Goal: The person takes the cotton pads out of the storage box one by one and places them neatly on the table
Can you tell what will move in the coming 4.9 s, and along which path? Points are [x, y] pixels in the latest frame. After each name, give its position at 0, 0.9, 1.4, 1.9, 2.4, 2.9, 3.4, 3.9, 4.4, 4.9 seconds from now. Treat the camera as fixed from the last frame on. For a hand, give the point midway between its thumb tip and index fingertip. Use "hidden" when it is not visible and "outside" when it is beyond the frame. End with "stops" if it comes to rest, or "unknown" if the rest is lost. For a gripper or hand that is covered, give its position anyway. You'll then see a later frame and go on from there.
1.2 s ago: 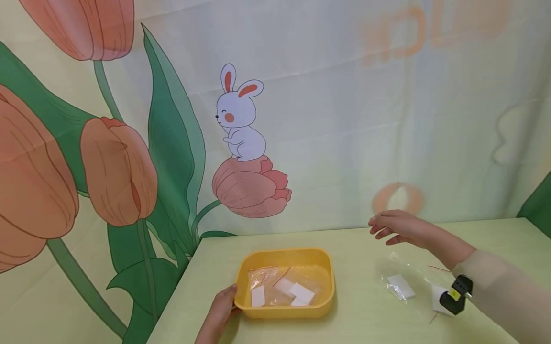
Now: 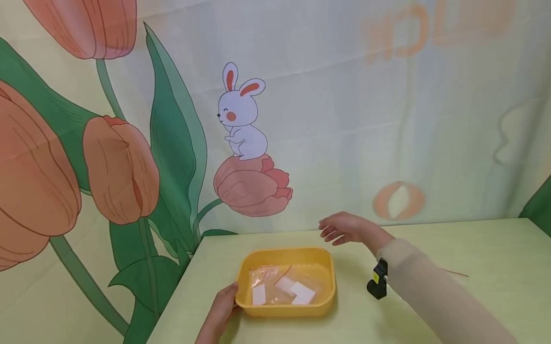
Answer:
right hand: [308, 221] [290, 236] [290, 242] [293, 253] [296, 257] [292, 267] [293, 268] [291, 267] [289, 263] [286, 257]

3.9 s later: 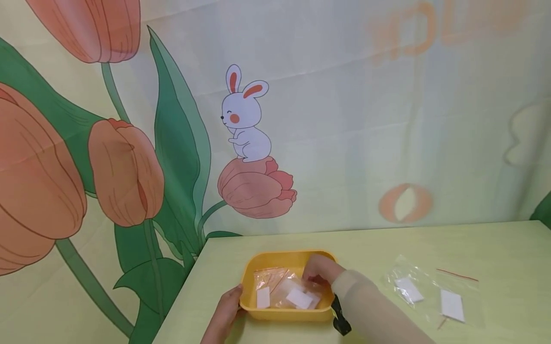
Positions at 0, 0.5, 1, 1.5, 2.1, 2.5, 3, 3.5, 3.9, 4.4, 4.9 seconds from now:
clear zip bag with white cotton pad: [297, 294] [296, 292] [295, 286] [296, 278] [296, 270] [298, 265] [309, 262] [329, 261] [347, 264] [369, 268] [393, 268]
right hand: [296, 269] [293, 265] [290, 259] [288, 253] [288, 244] [290, 240] [301, 237] [319, 239] [338, 241] [356, 245] [376, 245]

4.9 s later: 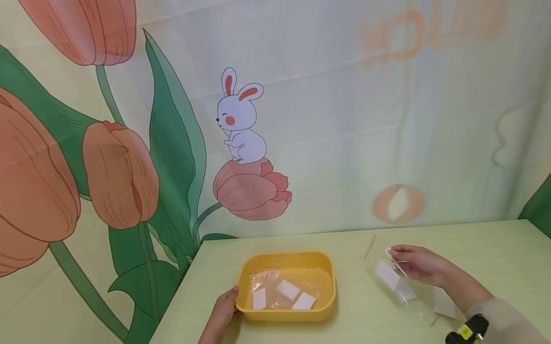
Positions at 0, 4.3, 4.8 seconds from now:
clear zip bag with white cotton pad: [387, 267] hidden [415, 272]

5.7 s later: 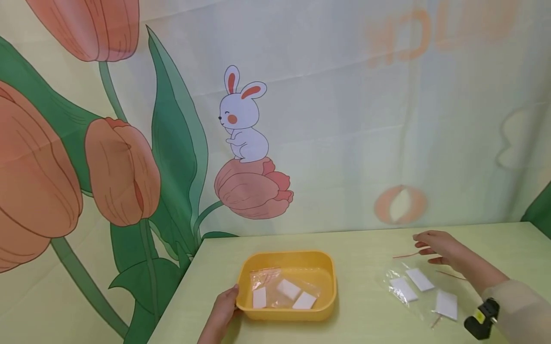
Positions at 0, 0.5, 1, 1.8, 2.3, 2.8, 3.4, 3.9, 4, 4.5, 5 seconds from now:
right hand: [394, 229] [367, 224] [348, 218] [314, 223] [292, 236] [281, 249] [275, 256] [273, 269] [274, 271] [273, 274] [273, 277]

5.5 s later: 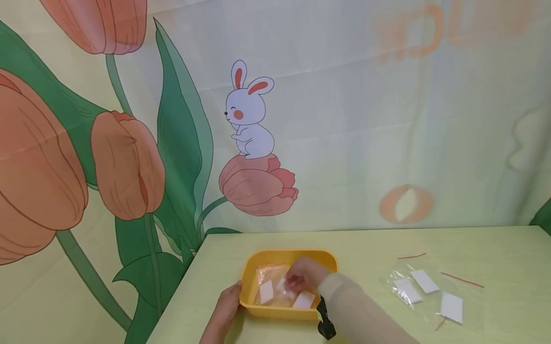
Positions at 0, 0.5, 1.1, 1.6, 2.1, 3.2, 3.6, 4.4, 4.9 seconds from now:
clear zip bag with white cotton pad: [270, 286] [276, 285] [285, 283] [295, 277] [303, 275] [331, 269] [345, 266] [388, 258] [417, 264]
right hand: [278, 268] [281, 262] [285, 258] [290, 254] [298, 252] [325, 245] [337, 243] [380, 239] [409, 246]

